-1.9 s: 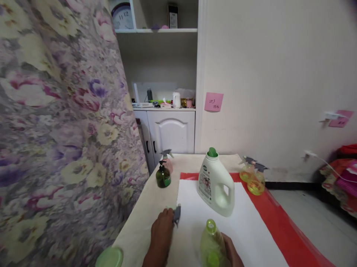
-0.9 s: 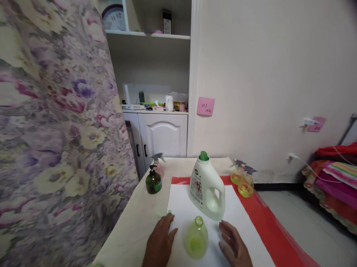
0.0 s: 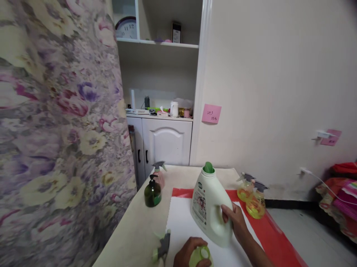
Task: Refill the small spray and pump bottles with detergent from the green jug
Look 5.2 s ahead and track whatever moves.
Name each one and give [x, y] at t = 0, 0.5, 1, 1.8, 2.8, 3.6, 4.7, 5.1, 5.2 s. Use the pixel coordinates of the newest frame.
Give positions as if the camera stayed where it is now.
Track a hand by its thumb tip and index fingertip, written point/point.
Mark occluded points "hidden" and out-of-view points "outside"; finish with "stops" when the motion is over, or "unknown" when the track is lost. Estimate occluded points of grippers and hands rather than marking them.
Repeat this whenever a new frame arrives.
pale green detergent jug: [211, 207] [240, 218] outside outside outside outside outside outside outside
right hand: [221, 205]/[227, 219] [253, 208]/[267, 232] outside outside outside outside outside stops

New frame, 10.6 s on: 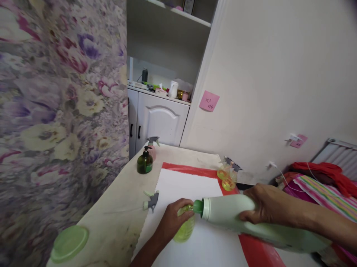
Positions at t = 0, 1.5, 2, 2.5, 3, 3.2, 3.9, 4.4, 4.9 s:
pale green detergent jug: [257, 222] [198, 178] [191, 174] stops
grey trigger spray head: [152, 201] [152, 201] [152, 201] [152, 201] [153, 200] [153, 200] [169, 172] [180, 174] [188, 197]
left hand: [193, 212]/[195, 207] [188, 219]/[192, 208] unknown
right hand: [242, 216]/[251, 211] [218, 169]/[214, 184] [210, 172]/[205, 181] unknown

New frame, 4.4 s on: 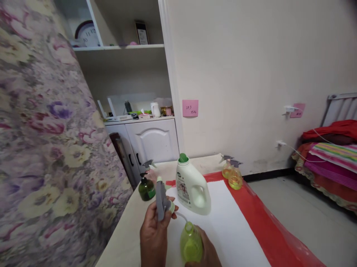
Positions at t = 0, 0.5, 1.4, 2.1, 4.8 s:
clear yellow-green bottle: [191, 244] [192, 246] [191, 250] [191, 254] [183, 245]
grey trigger spray head: [162, 200] [185, 217] [173, 213] [170, 216] [162, 212]
left hand: [169, 209]/[165, 201] [190, 226]/[189, 218] [177, 224]/[180, 215] [176, 227]/[177, 216] [167, 222]/[171, 214]
right hand: outside/[192, 226] outside/[192, 226] outside/[191, 230] outside/[192, 234] [196, 240]/[182, 231]

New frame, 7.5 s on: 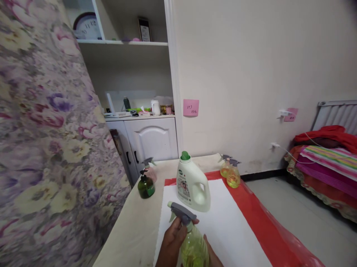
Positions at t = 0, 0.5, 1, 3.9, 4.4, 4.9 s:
clear yellow-green bottle: [194, 249] [197, 251] [195, 242] [243, 187] stops
grey trigger spray head: [182, 214] [187, 214] [186, 213] [242, 173] stops
right hand: [188, 234]/[182, 233] [202, 230]/[185, 237] [208, 235]/[207, 233] [240, 191]/[244, 180] [240, 192]/[244, 180] [247, 194]/[251, 184]

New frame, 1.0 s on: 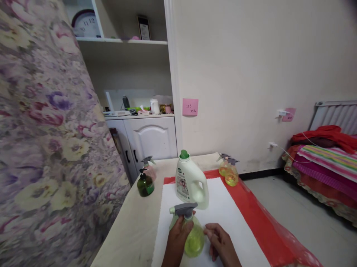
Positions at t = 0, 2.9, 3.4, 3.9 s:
clear yellow-green bottle: [193, 237] [241, 186] stops
grey trigger spray head: [185, 210] [240, 171] stops
right hand: [206, 231]/[205, 229] [238, 189]/[242, 179] [238, 190]/[241, 178] [245, 192]/[249, 183]

